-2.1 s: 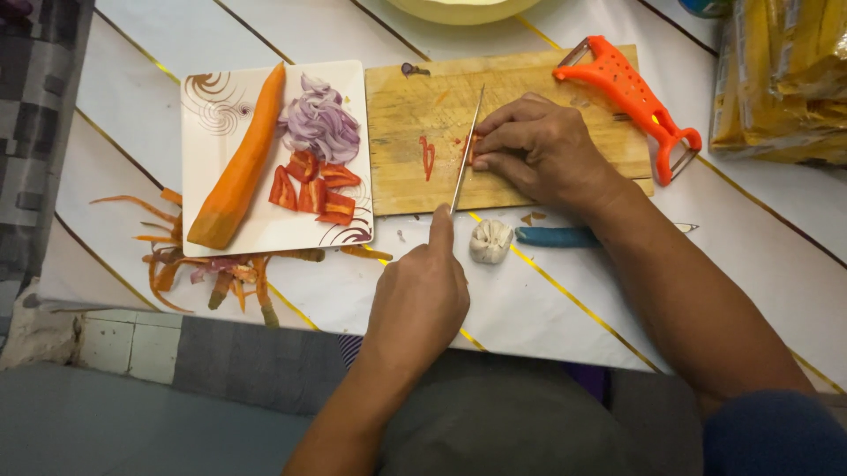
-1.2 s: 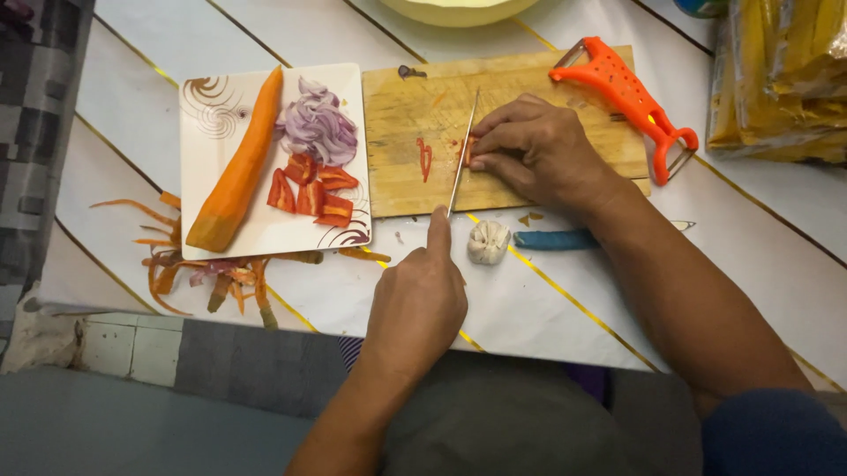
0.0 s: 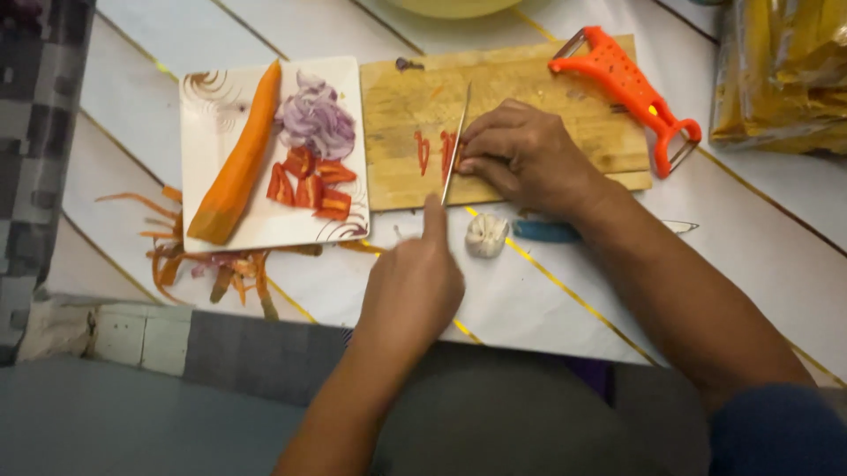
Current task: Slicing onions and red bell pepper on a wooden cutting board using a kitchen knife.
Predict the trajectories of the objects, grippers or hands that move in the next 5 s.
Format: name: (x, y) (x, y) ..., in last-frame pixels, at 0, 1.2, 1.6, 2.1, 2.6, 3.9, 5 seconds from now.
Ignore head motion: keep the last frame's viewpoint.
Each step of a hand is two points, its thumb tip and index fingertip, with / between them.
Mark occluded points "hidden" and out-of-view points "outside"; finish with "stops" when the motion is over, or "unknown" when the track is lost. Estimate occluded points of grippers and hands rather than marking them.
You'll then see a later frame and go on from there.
steel kitchen knife: (455, 148) (438, 145) (449, 150) (453, 136) (448, 149) (455, 140) (441, 133)
left hand: (440, 260)/(430, 200) (421, 248)/(421, 201) (426, 256)/(427, 210) (435, 234)/(433, 187) (424, 246)/(426, 199) (435, 239)/(433, 194) (422, 235)/(424, 192)

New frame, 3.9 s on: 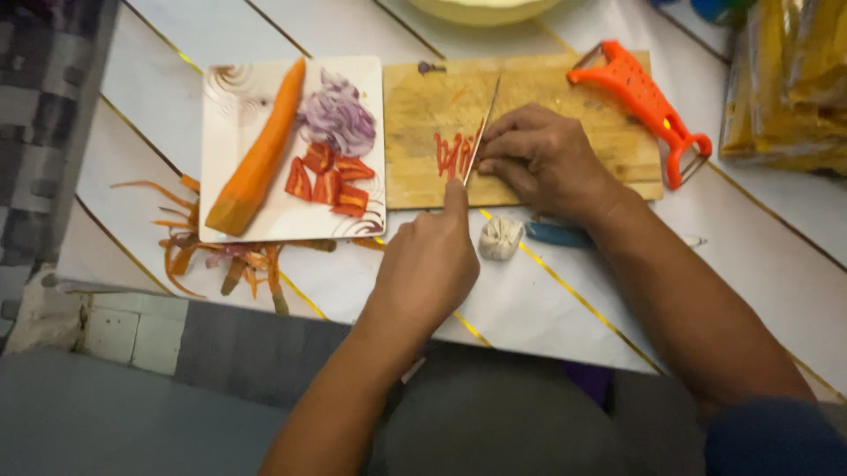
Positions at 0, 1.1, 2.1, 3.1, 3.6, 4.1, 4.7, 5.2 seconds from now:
left hand: (453, 236)/(452, 193) (442, 232)/(445, 190) (438, 246)/(443, 194) (445, 241)/(446, 198) (449, 238)/(449, 189) (441, 244)/(445, 204) (445, 227)/(450, 181) (449, 240)/(450, 199)

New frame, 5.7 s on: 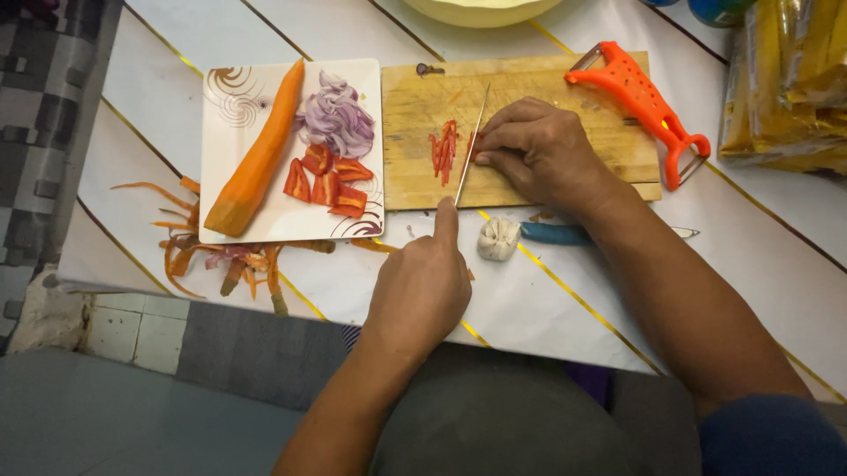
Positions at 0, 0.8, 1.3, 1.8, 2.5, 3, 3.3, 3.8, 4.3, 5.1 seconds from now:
steel kitchen knife: (471, 149) (473, 140) (449, 146) (470, 149) (477, 126) (468, 148) (479, 127) (458, 140) (471, 145) (485, 128)
left hand: (446, 254)/(446, 206) (444, 245)/(447, 198) (429, 232)/(430, 196) (444, 250)/(445, 209) (450, 224)/(455, 189) (439, 237)/(444, 205) (452, 220)/(455, 180) (433, 232)/(437, 192) (438, 244)/(442, 203) (453, 225)/(459, 182)

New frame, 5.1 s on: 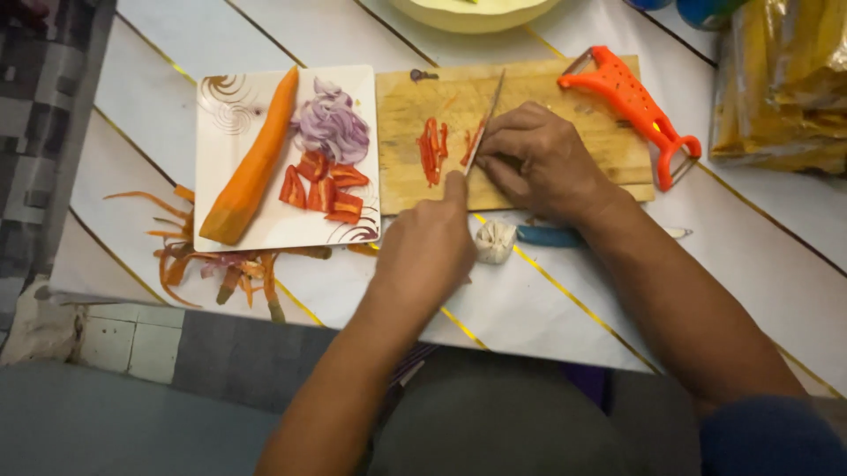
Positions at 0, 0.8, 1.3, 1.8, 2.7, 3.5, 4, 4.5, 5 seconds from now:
steel kitchen knife: (480, 132) (449, 156) (467, 155) (470, 155) (454, 182) (457, 145) (466, 154) (467, 163) (465, 167)
left hand: (450, 228)/(456, 186) (424, 241)/(428, 211) (438, 251)/(440, 214) (437, 256)/(440, 215) (427, 262)/(429, 230) (436, 234)/(437, 203) (440, 252)/(441, 217) (432, 274)/(438, 218) (436, 264)/(437, 226)

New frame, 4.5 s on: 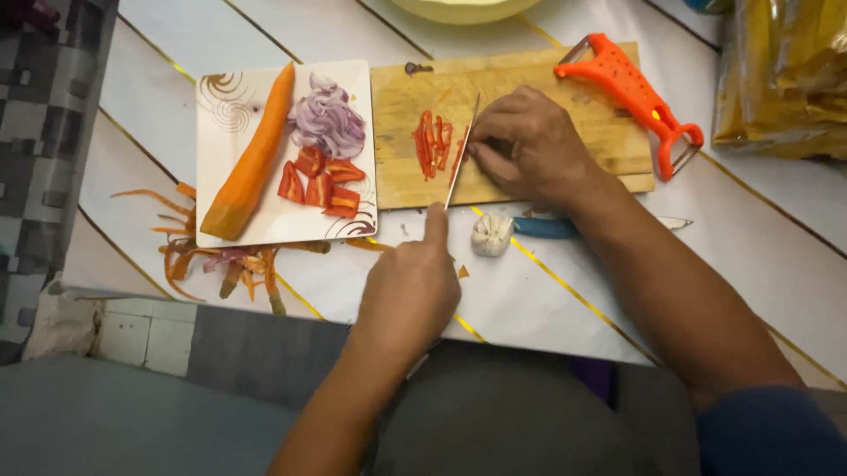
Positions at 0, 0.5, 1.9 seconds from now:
steel kitchen knife: (461, 155) (458, 159) (434, 164)
red bell pepper piece: (467, 145) (470, 148) (454, 129)
left hand: (427, 266)/(433, 210) (430, 256)/(431, 218) (414, 246)/(415, 219)
right hand: (470, 143)/(472, 145) (474, 145)/(477, 144) (463, 128)/(454, 115)

